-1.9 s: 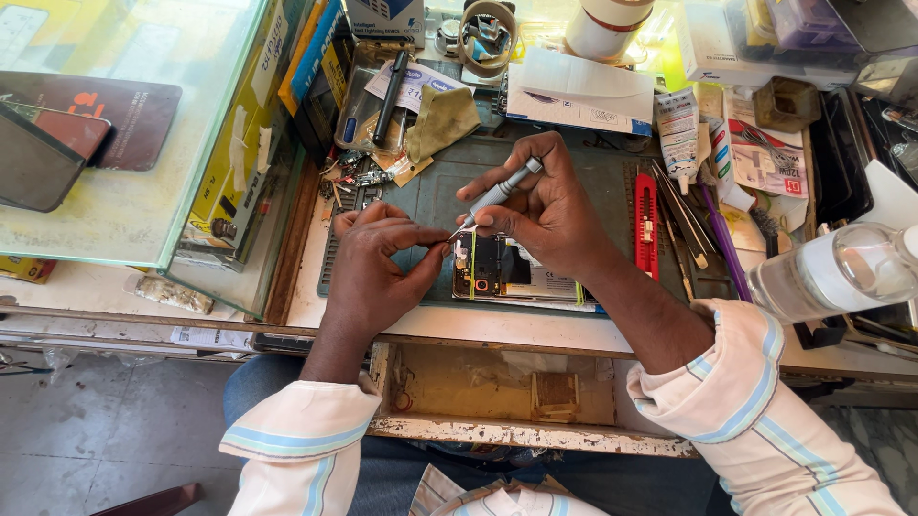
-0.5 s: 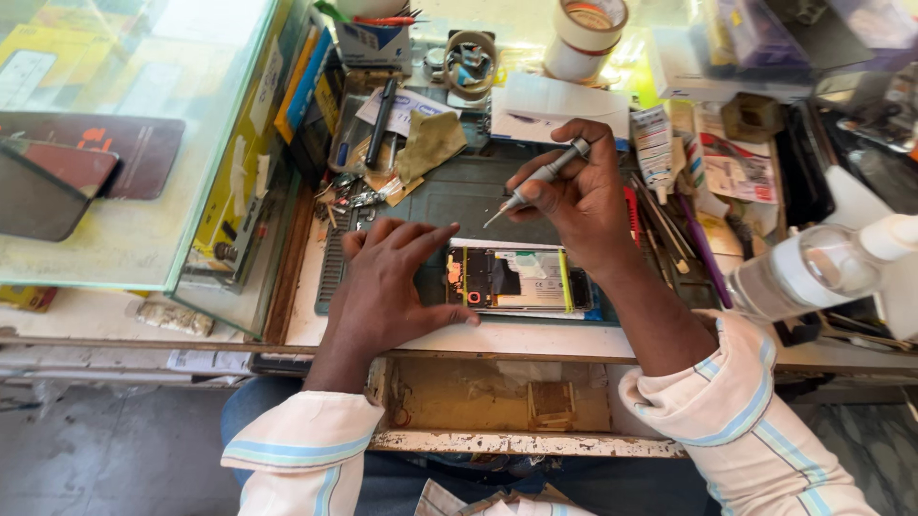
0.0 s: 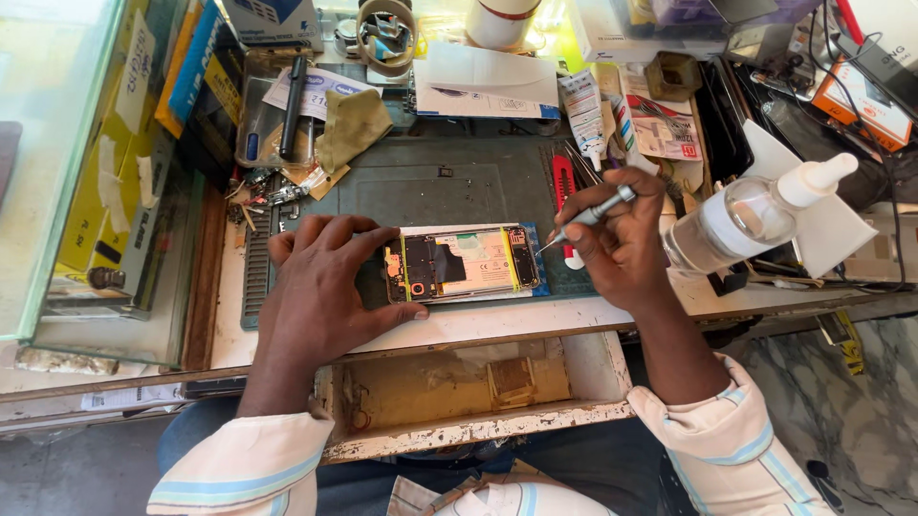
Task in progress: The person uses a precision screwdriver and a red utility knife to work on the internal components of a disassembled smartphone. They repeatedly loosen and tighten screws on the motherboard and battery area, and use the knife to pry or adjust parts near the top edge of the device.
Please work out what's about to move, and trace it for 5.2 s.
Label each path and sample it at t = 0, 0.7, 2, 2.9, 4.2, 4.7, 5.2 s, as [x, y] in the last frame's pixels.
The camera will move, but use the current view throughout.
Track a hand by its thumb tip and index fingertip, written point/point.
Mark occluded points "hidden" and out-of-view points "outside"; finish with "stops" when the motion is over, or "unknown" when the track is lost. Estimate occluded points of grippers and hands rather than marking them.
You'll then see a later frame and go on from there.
gray precision screwdriver: [588, 218] [578, 231] [585, 226] [551, 222] [566, 221] [578, 215] [499, 195]
right hand: [570, 229]/[607, 175] [557, 245]/[587, 201] [548, 236]/[558, 204] [542, 237]/[540, 189] [549, 235]/[567, 174] [555, 225]/[593, 161] [480, 217]/[503, 137]

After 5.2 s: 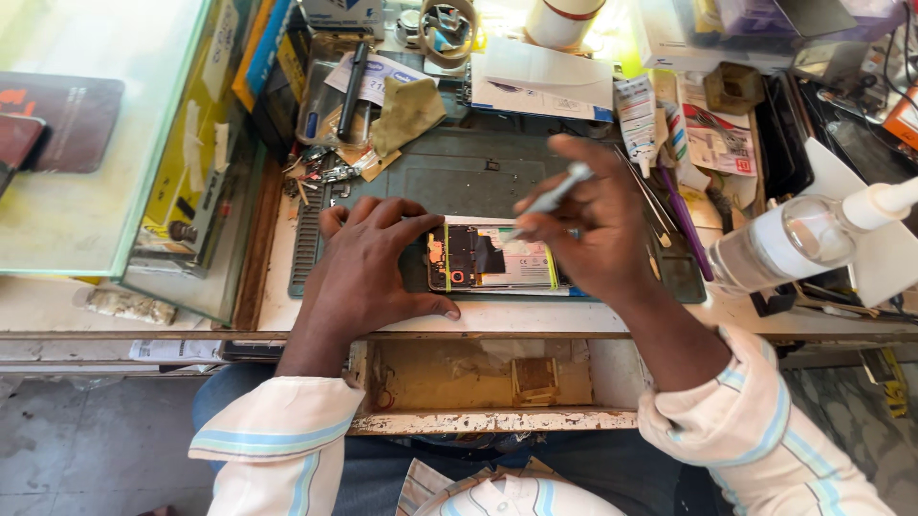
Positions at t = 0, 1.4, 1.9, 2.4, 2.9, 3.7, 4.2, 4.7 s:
gray precision screwdriver: [548, 201] [453, 261] [454, 256] [453, 257] [451, 251] [451, 261] [455, 257] [464, 235]
right hand: [526, 221]/[559, 142] [448, 286]/[438, 230] [446, 289]/[432, 235] [448, 291]/[434, 231] [452, 287]/[437, 220] [447, 289]/[428, 230] [448, 286]/[429, 218] [457, 264]/[453, 187]

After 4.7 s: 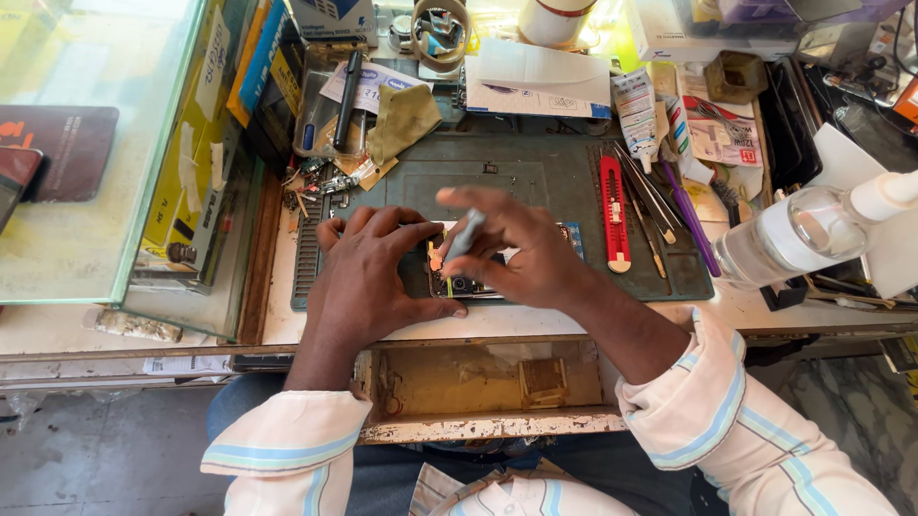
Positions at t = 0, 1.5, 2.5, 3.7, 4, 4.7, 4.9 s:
gray precision screwdriver: [459, 244] [543, 128] [548, 140] [487, 191] stops
left hand: [455, 323]/[434, 230] [459, 313]/[433, 225] [468, 310]/[438, 231] [442, 251]/[426, 222] [443, 251]/[434, 239] [439, 240]/[436, 232] [440, 244]/[436, 234]
right hand: [453, 273]/[446, 197] [525, 143]/[537, 77] [530, 152]/[539, 90] [481, 210]/[499, 159] stops

